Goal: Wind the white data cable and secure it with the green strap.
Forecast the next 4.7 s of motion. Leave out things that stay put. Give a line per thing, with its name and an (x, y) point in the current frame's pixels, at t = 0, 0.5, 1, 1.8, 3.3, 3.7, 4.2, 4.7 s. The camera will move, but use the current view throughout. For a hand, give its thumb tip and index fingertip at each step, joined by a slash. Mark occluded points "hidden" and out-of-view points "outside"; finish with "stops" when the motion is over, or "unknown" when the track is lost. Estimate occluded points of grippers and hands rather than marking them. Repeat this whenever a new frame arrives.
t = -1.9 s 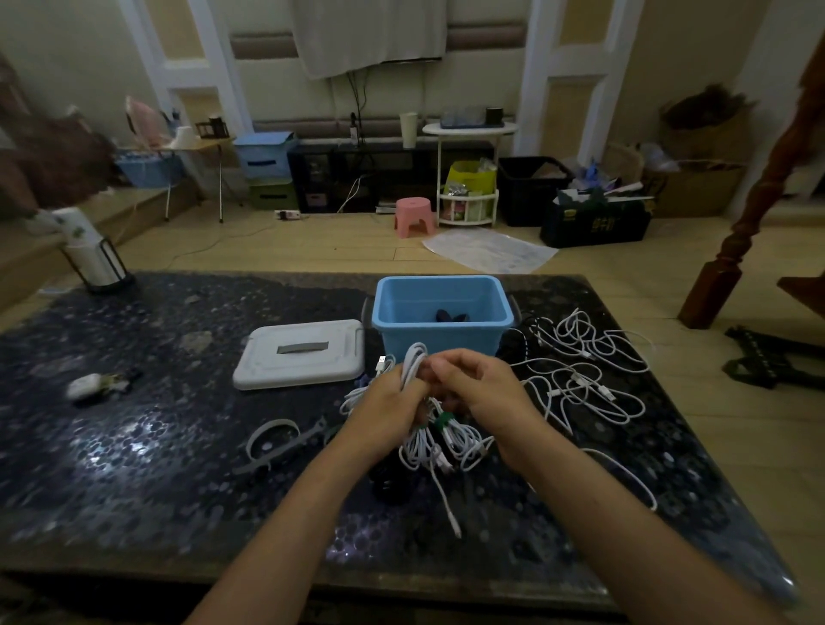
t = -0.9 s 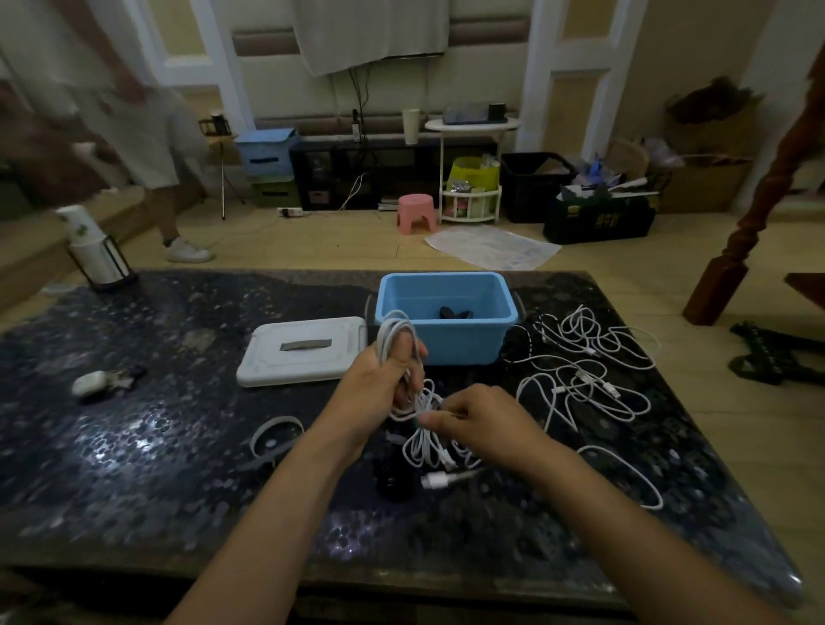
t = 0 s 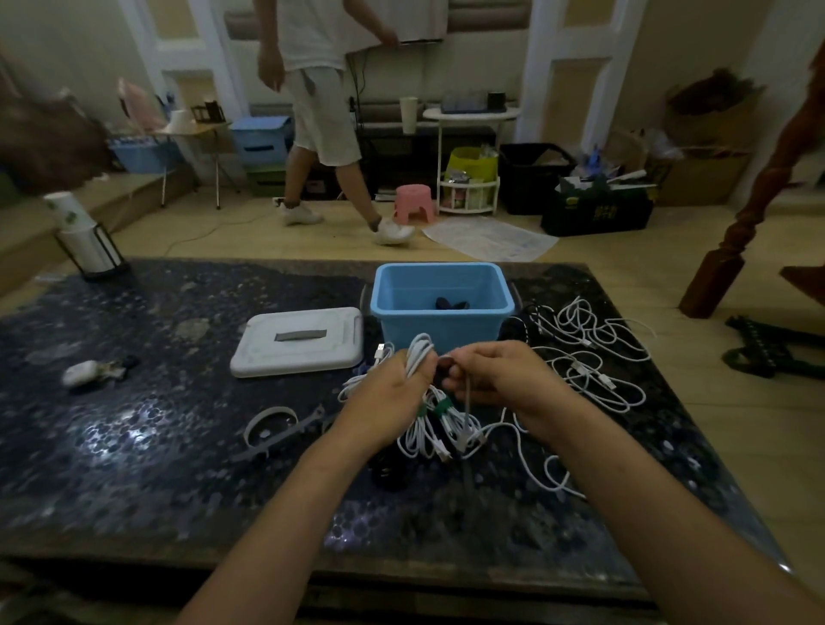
white data cable: (418, 367) (424, 367) (425, 363) (401, 380) (295, 384) (241, 380) (253, 375) (388, 337)
green strap: (340, 427) (340, 427) (340, 427) (340, 427) (340, 427) (329, 428) (336, 442) (423, 409)
left hand: (437, 347)/(434, 379) (454, 392)/(423, 358) (436, 379)/(454, 369) (392, 369)/(419, 378) (304, 395)/(307, 414) (250, 388)/(243, 411) (262, 379)/(257, 405) (397, 339)/(401, 369)
right hand: (453, 354)/(442, 367) (437, 352)/(431, 344) (403, 354)/(420, 364) (404, 338)/(423, 366) (280, 361)/(300, 385) (336, 420)/(339, 413) (336, 430)/(332, 434) (423, 393)/(428, 389)

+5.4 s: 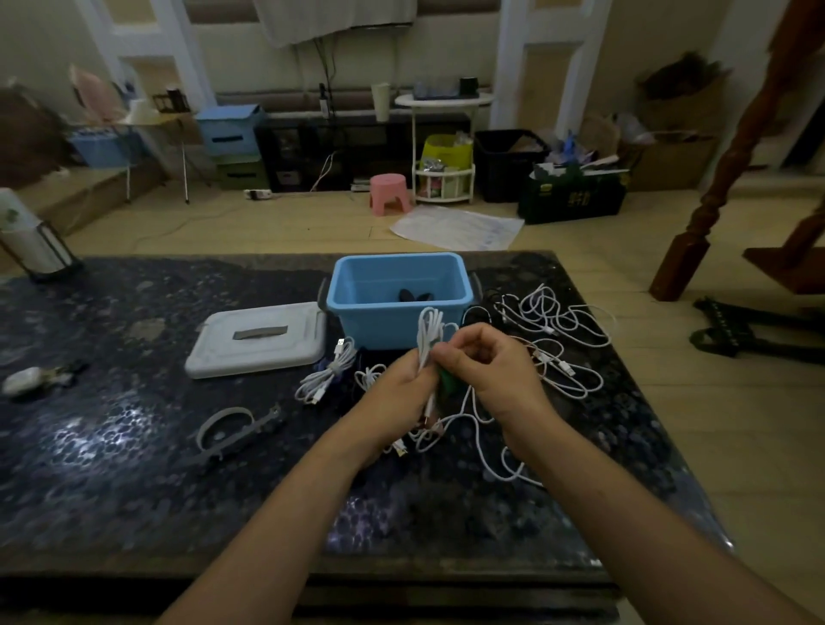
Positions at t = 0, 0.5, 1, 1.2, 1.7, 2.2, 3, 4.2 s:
white data cable: (428, 350) (389, 344) (399, 346) (405, 347) (411, 351) (413, 352) (420, 369) (425, 400)
green strap: (445, 374) (380, 359) (397, 350) (393, 357) (396, 356) (432, 404) (405, 379) (421, 383)
left hand: (443, 349)/(463, 352) (403, 346)/(408, 370) (409, 355)/(415, 378) (407, 366)/(408, 381) (414, 374)/(407, 389) (404, 338)/(413, 382) (416, 359)/(405, 378) (421, 371)/(409, 387)
right hand: (431, 349)/(446, 348) (401, 377)/(406, 369) (403, 366)/(408, 370) (399, 375)/(407, 376) (403, 365)/(407, 384) (404, 368)/(406, 384) (430, 375)/(417, 372) (429, 369)/(424, 371)

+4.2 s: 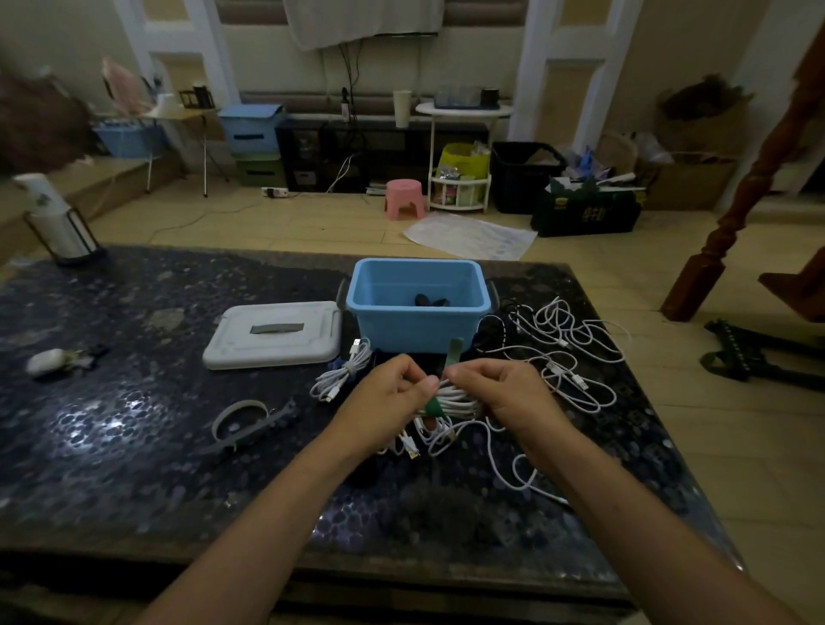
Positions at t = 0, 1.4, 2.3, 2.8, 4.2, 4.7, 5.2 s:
white data cable: (446, 403) (434, 436) (433, 401) (443, 403) (439, 399) (425, 395) (441, 400)
green strap: (441, 387) (438, 397) (427, 373) (433, 394) (422, 395) stops
left hand: (443, 375)/(430, 390) (451, 418)/(462, 408) (420, 377)/(410, 404) (421, 392)/(417, 414) (427, 397)/(428, 403) (421, 369)/(416, 389) (436, 404)/(426, 408)
right hand: (451, 374)/(445, 375) (429, 386)/(427, 377) (412, 410)/(424, 396) (408, 414)/(432, 410) (419, 414)/(425, 409) (423, 411)/(431, 382) (424, 416)/(434, 404)

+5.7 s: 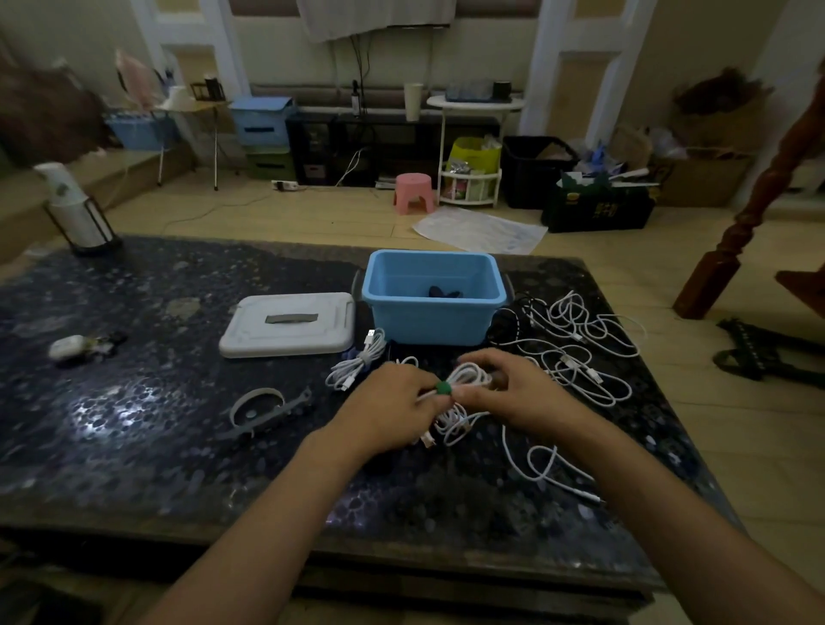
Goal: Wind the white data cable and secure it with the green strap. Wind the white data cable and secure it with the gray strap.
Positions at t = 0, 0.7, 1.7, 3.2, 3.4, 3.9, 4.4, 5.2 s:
white data cable: (456, 381) (451, 357) (422, 362) stops
green strap: (443, 388) (441, 353) hidden hidden hidden hidden hidden hidden
white data cable: (565, 379) (565, 379) (561, 409) (412, 376) (418, 355) (352, 376) (312, 408) (388, 388)
left hand: (452, 394)/(437, 406) (433, 357)/(443, 344) (435, 382)/(446, 365) (358, 309)/(378, 324) (381, 316)/(401, 339) (337, 299)/(372, 338) (328, 296)/(352, 316) (418, 354)/(405, 403)
right hand: (451, 394)/(455, 365) (523, 398)/(518, 376) (531, 398)/(527, 408) (406, 367)/(401, 371) (435, 327)/(421, 329) (393, 348)/(395, 378) (362, 401)/(367, 406) (403, 372)/(433, 374)

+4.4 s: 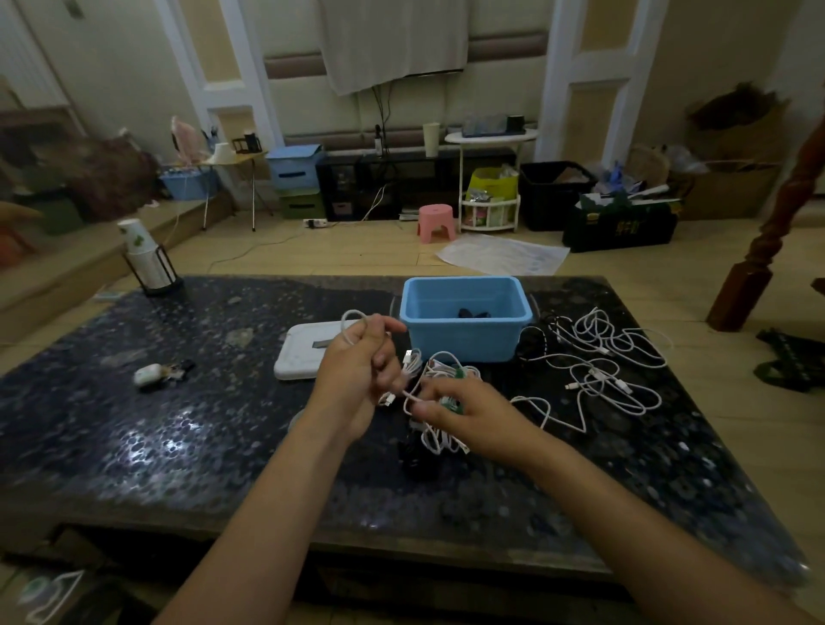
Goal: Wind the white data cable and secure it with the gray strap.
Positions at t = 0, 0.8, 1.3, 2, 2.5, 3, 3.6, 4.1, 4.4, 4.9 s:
white data cable: (400, 387) (457, 373) (437, 353) (421, 358) (411, 372) (432, 376) (438, 365) (438, 374) (426, 363) (411, 364)
left hand: (381, 317)/(402, 333) (458, 363)/(449, 406) (427, 332)/(417, 368) (401, 334)/(426, 359) (399, 310)/(439, 337) (427, 328)/(455, 366) (451, 346)/(449, 394) (448, 331)/(451, 377) (413, 325)/(432, 362) (399, 311)/(434, 339)
right hand: (412, 405)/(415, 410) (445, 380)/(471, 382) (474, 350)/(476, 376) (435, 367)/(438, 385) (405, 397)/(430, 437) (476, 353)/(493, 381) (463, 347)/(477, 376) (443, 360)/(440, 378) (440, 366)/(443, 387) (406, 406)/(421, 443)

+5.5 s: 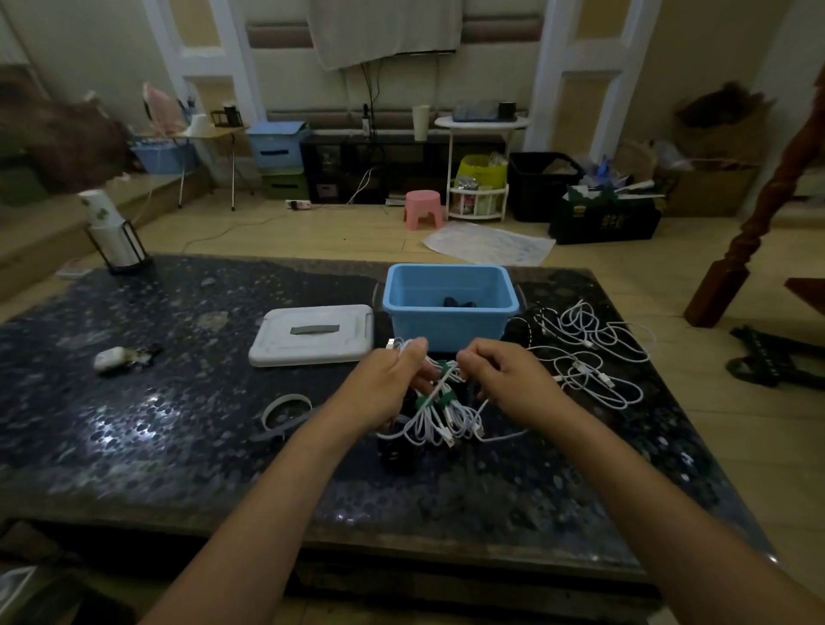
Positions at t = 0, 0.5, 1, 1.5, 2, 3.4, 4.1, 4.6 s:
white data cable: (415, 374) (426, 354) (414, 356) (400, 364) (404, 348) (425, 355) (422, 348) (406, 347)
left hand: (422, 333)/(439, 376) (428, 332)/(422, 384) (425, 314)/(419, 368) (388, 296)/(403, 345) (398, 292)/(425, 340) (429, 317)/(422, 372) (445, 329)/(450, 356) (396, 290)/(428, 317)
right hand: (456, 353)/(467, 378) (456, 343)/(461, 374) (425, 373)/(427, 397) (409, 386)/(405, 419) (400, 413)/(421, 433) (476, 348)/(489, 362) (419, 367)/(416, 387) (402, 399)/(418, 432)

